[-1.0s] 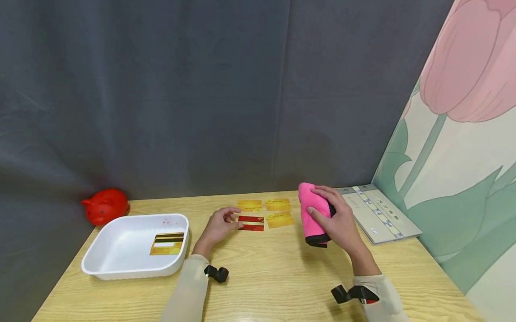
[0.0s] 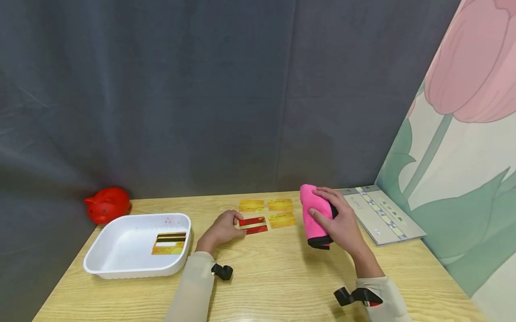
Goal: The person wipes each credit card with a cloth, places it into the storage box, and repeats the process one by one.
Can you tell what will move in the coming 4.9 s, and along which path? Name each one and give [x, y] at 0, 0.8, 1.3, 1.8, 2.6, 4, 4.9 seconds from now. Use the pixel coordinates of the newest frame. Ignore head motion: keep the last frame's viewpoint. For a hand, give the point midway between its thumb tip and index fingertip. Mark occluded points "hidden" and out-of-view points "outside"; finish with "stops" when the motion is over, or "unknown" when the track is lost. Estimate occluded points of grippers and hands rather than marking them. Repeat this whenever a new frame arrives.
pink cloth with black trim: [316, 216] [316, 217] [302, 212] [293, 215] [274, 228] [297, 213] [296, 213]
red credit card: [253, 225] [252, 214] [247, 197] [252, 205] [251, 210] [255, 211] [244, 199]
left hand: [250, 228] [247, 215] [245, 199] [248, 203] [257, 207] [251, 209] [240, 203]
right hand: [317, 202] [317, 203] [303, 198] [293, 202] [271, 216] [298, 199] [298, 199]

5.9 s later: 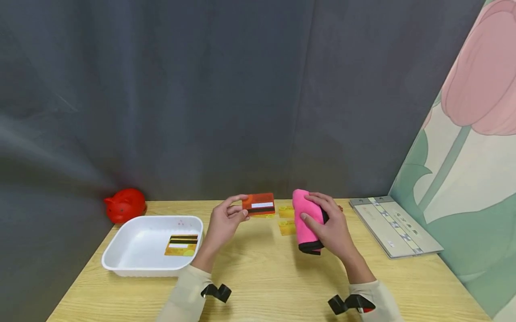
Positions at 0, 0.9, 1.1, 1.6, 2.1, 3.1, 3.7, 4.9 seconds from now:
pink cloth with black trim: [308, 221] [292, 231] [287, 234] [285, 235] [302, 224] [318, 217] stops
red credit card: [259, 204] [269, 212] [266, 213] [265, 213] [275, 214] [234, 197] [183, 211] [185, 234]
left hand: [253, 204] [271, 213] [272, 214] [272, 213] [271, 213] [227, 196] [175, 209] [180, 234]
right hand: [309, 206] [290, 218] [285, 222] [283, 223] [302, 211] [318, 201] stops

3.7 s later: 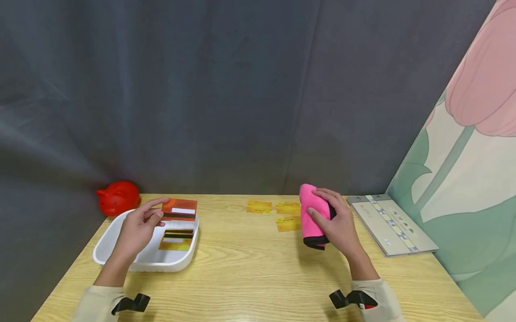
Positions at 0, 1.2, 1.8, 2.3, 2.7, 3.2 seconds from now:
pink cloth with black trim: [315, 216] [316, 216] [316, 217] [317, 217] [323, 214] [331, 212]
red credit card: [179, 210] [181, 232] [178, 227] [179, 233] [174, 241] [174, 241]
left hand: [171, 205] [175, 229] [168, 225] [169, 226] [177, 222] [236, 215]
right hand: [316, 201] [317, 201] [317, 201] [319, 201] [323, 198] [335, 195]

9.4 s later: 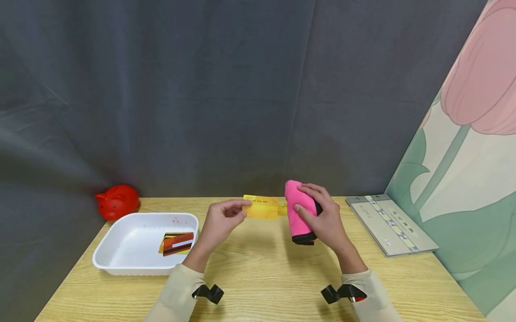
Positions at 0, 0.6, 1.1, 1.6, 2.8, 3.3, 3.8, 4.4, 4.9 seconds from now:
pink cloth with black trim: [302, 212] [305, 210] [305, 210] [305, 211] [289, 220] [276, 230] [279, 228] [299, 214] [304, 213]
gold credit card: [260, 207] [262, 208] [252, 204] [252, 203] [258, 206] [254, 212] [256, 212] [261, 207] [238, 198]
left hand: [254, 209] [257, 208] [247, 203] [246, 199] [255, 205] [261, 208] [262, 209] [255, 205] [230, 195]
right hand: [302, 199] [305, 197] [306, 197] [306, 197] [288, 208] [272, 218] [277, 215] [299, 203] [305, 200]

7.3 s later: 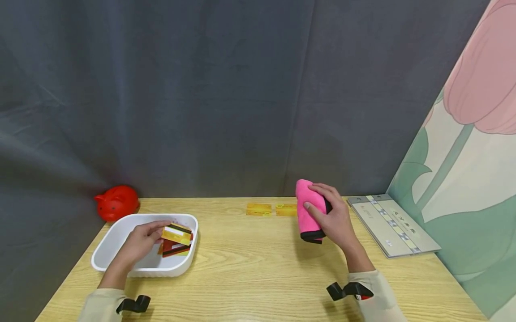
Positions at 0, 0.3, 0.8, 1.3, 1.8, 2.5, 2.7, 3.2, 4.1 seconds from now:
pink cloth with black trim: [312, 211] [312, 211] [313, 211] [321, 208] [326, 207] [328, 207] [328, 208] [329, 208] [332, 207]
gold credit card: [177, 234] [177, 235] [177, 245] stops
left hand: [172, 228] [171, 229] [170, 231] [207, 213] [256, 207] [259, 207] [258, 208] [257, 210] [253, 204]
right hand: [313, 196] [313, 196] [314, 196] [322, 193] [328, 191] [332, 192] [331, 192] [332, 192] [336, 191]

